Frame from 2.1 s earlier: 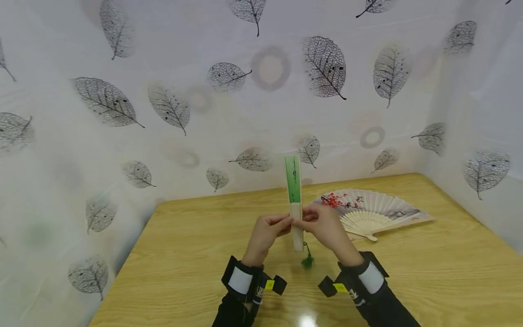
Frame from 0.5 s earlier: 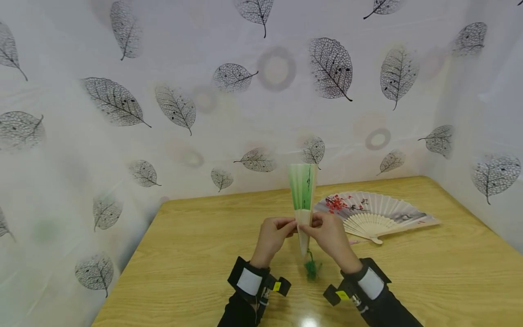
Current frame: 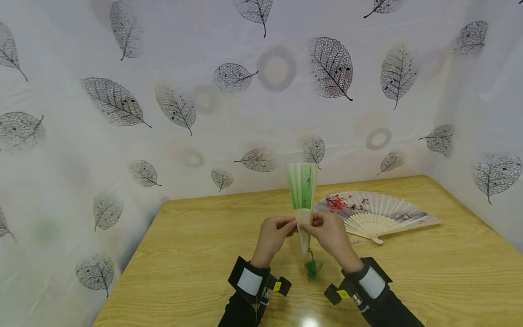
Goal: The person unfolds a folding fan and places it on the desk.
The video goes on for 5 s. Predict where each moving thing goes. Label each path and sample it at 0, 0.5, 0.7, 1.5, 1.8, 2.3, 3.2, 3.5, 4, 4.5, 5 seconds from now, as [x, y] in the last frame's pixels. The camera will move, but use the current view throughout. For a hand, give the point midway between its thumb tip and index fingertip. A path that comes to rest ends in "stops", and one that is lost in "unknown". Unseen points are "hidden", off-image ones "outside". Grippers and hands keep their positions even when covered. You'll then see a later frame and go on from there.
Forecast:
green folding fan: [303, 202] [304, 201] [303, 200] [303, 199] [302, 198] [302, 197] [303, 195] stops
right hand: [303, 223] [305, 222] [305, 221] [308, 221] [309, 220] [309, 219] [314, 216] [314, 216] [316, 216] stops

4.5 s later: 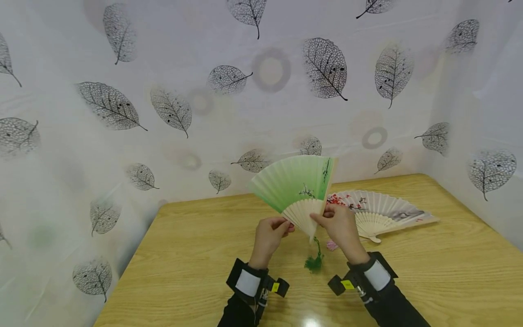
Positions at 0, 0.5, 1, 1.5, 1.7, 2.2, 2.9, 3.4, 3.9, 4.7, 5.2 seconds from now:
right hand: [314, 215] [315, 213] [316, 212] [316, 210] [317, 209] [319, 209] [321, 208] stops

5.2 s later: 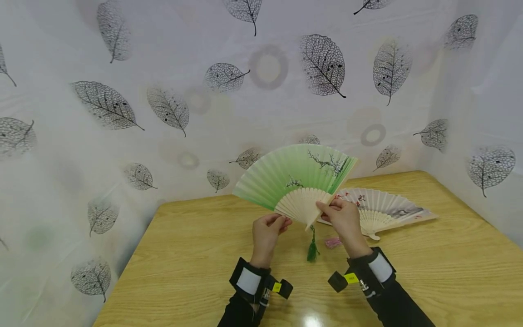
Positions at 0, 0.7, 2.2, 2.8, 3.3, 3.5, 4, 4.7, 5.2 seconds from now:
green folding fan: [298, 182] [299, 181] [298, 179] [296, 177] [296, 176] [296, 176] [295, 175] [291, 174] [289, 172]
left hand: [286, 216] [284, 215] [281, 213] [279, 211] [277, 211] [276, 210] [275, 209] [271, 208] [268, 207]

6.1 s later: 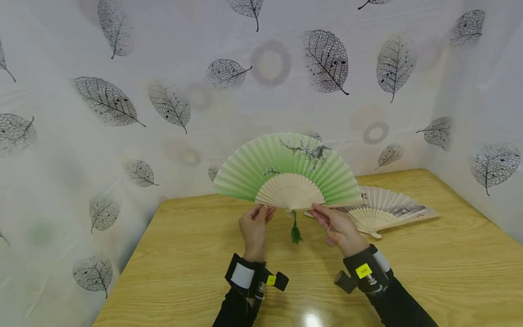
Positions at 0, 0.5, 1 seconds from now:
green folding fan: [288, 171] [275, 178] hidden
left hand: [267, 204] [252, 209] unknown
right hand: [315, 205] [297, 212] unknown

